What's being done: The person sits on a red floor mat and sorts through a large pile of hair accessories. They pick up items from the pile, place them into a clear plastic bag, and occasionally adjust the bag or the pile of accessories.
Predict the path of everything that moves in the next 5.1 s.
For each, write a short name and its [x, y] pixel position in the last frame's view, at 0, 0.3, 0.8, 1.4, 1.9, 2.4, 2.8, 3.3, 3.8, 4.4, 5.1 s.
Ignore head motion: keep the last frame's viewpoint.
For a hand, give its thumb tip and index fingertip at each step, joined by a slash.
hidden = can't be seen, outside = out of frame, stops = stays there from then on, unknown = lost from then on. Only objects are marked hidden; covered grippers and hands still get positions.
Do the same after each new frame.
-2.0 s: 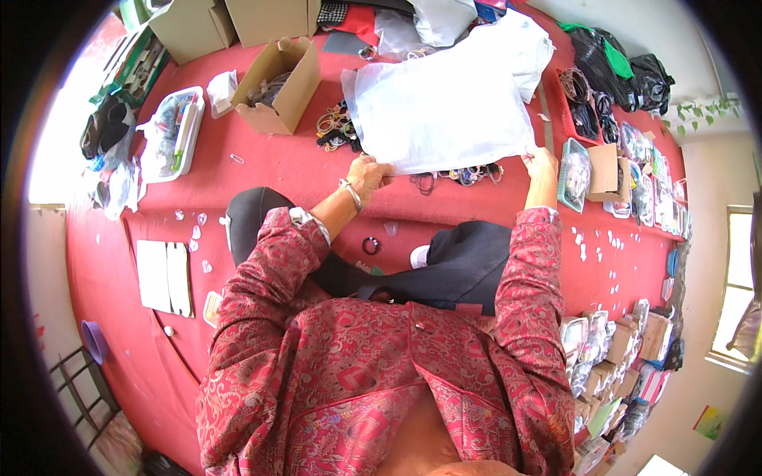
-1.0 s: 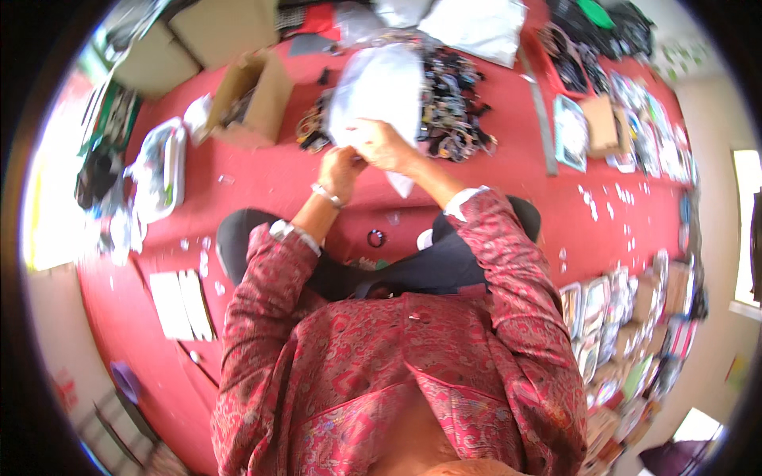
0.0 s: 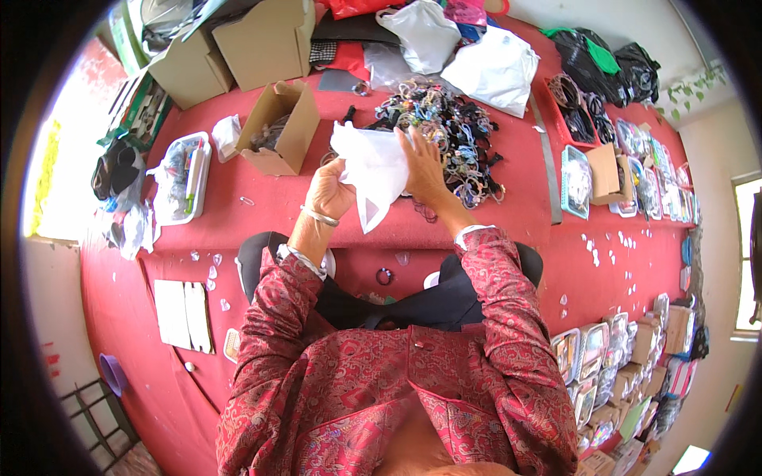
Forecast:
translucent white plastic bag: [373, 167] [382, 155] [401, 154] [409, 145] [376, 140] [365, 152] [365, 159] [387, 174] [399, 164] [370, 150] [220, 175]
left hand: [348, 159]/[360, 150] [339, 166]/[337, 158] [372, 182]/[341, 161] [368, 158]/[325, 152] [361, 158]/[367, 140] [368, 161]/[369, 151] [354, 157]/[357, 151] [392, 184]/[375, 146] [376, 173]/[374, 164] [360, 172]/[362, 158] [226, 215]/[227, 190]
right hand: [395, 168]/[399, 132] [433, 137]/[423, 131] [433, 126]/[419, 120] [435, 123]/[422, 118] [423, 138]/[400, 133] [367, 181]/[366, 148] [379, 184]/[370, 170] [398, 187]/[386, 187] [391, 164]/[390, 130] [379, 154]/[378, 152] [388, 163]/[386, 160]

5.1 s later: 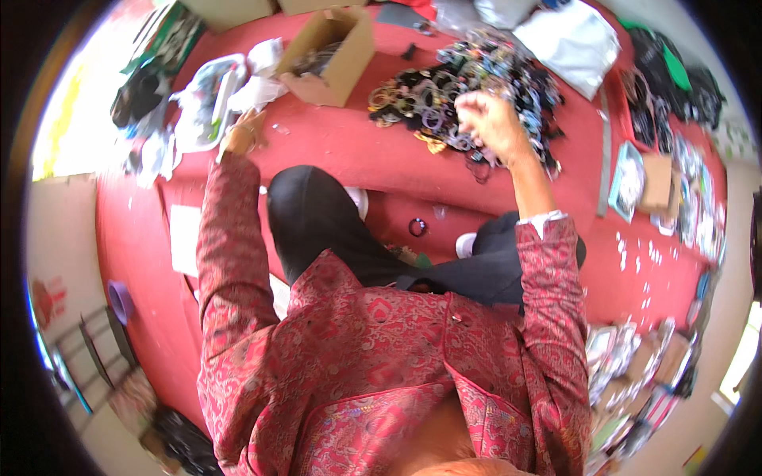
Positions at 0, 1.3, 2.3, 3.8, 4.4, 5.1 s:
left hand: [258, 138]/[262, 111] [385, 175]/[393, 157] [395, 168]/[399, 154] [383, 190]/[381, 179] [338, 208]/[336, 194] [343, 216]/[335, 205]
right hand: [462, 111]/[459, 108] [497, 306]/[492, 301] [480, 309]/[481, 301] [481, 297]/[483, 285] [469, 297]/[471, 296] [477, 282]/[477, 283]

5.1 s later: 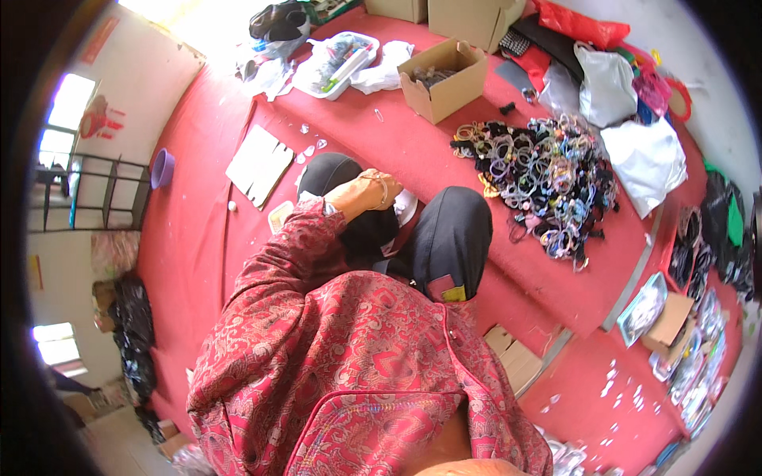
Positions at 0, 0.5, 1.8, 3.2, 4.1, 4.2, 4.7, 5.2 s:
left hand: [387, 202]/[386, 191] [383, 200]/[383, 191] [350, 196]/[348, 195] [359, 171]/[355, 165] [344, 162]/[344, 155] [325, 158]/[327, 152] [267, 99]/[268, 92] [295, 89]/[297, 84]
right hand: [468, 330]/[467, 332] [484, 320]/[482, 321] [374, 140]/[373, 118] [382, 135]/[379, 120] [364, 135]/[359, 117] [361, 136]/[354, 117] stops

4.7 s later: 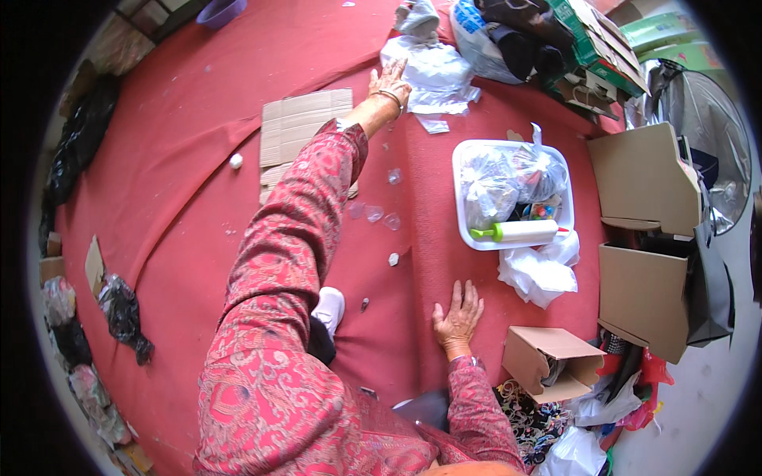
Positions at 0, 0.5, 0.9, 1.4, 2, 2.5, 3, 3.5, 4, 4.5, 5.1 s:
bundle of white plastic bags: [431, 76] [435, 83] [434, 95] [440, 126] [456, 96] [457, 120] [457, 120] [457, 120] [457, 120] [466, 68] [455, 121]
crumpled beige cloth: [423, 45] [423, 45] [423, 45] [439, 106] [449, 68] [441, 76] [470, 158] [497, 193] [484, 183] stops
left hand: [395, 104]/[406, 92] [435, 124]/[442, 117] [437, 138]/[445, 138] [419, 91]/[418, 86] [435, 63]/[436, 60] [430, 60]/[431, 61] [467, 100]/[469, 105] [503, 180]/[502, 158] [433, 157]/[445, 128] [419, 81]/[422, 71] [383, 121]/[385, 109]

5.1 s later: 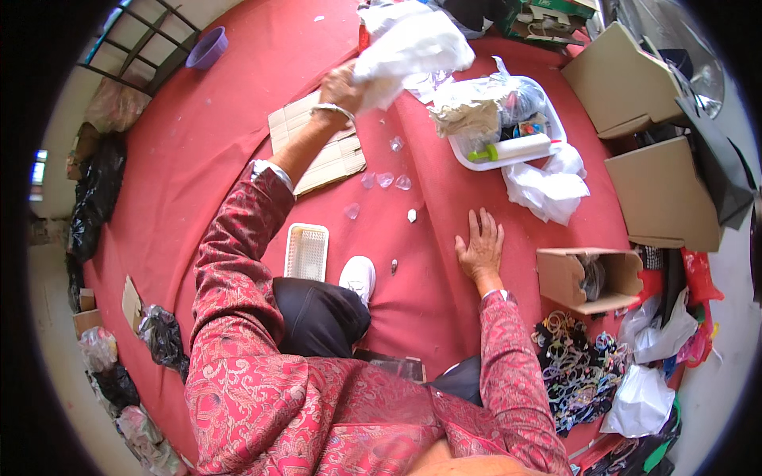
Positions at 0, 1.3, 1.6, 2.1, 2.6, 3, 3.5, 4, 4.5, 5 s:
bundle of white plastic bags: [414, 51] [532, 308] [535, 290] [539, 304] [549, 297] [564, 327] [571, 351] [564, 353] [557, 377] [550, 327]
left hand: [366, 76]/[366, 68] [515, 268]/[514, 257] [522, 262]/[517, 253] [529, 282]/[533, 263] [523, 256]/[526, 242] [533, 248]/[539, 240] [522, 231]/[547, 231] [522, 223]/[540, 218] [520, 219]/[537, 213] [528, 229]/[538, 221]
right hand: [460, 238]/[475, 212] [567, 274]/[563, 263] [575, 263]/[566, 244] [580, 277]/[582, 264] [557, 287]/[562, 286] [605, 309]/[598, 303] [516, 343]/[520, 343] [584, 379]/[596, 372] [607, 438]/[616, 430] [665, 366]/[661, 363]

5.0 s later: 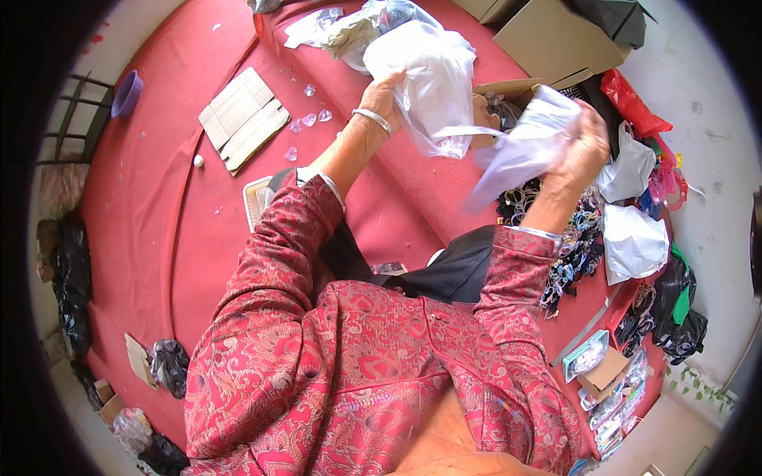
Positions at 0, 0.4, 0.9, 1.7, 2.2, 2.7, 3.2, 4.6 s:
bundle of white plastic bags: [431, 89] [442, 89] [435, 85] [442, 113] [466, 100] [459, 88] [439, 103] [457, 107]
left hand: [406, 67]/[417, 65] [409, 66]/[436, 66] [404, 65]/[426, 66] [436, 91]/[447, 91] [419, 72]/[441, 71] [406, 69]/[439, 71] [391, 80]/[427, 82] [408, 87]/[432, 87]
right hand: [585, 109]/[578, 106] [443, 102]/[466, 94] [468, 90]/[488, 88] [466, 96]/[463, 91] [530, 101]/[528, 98] [429, 109]/[435, 103] [465, 91]/[459, 106] [616, 149]/[615, 129]

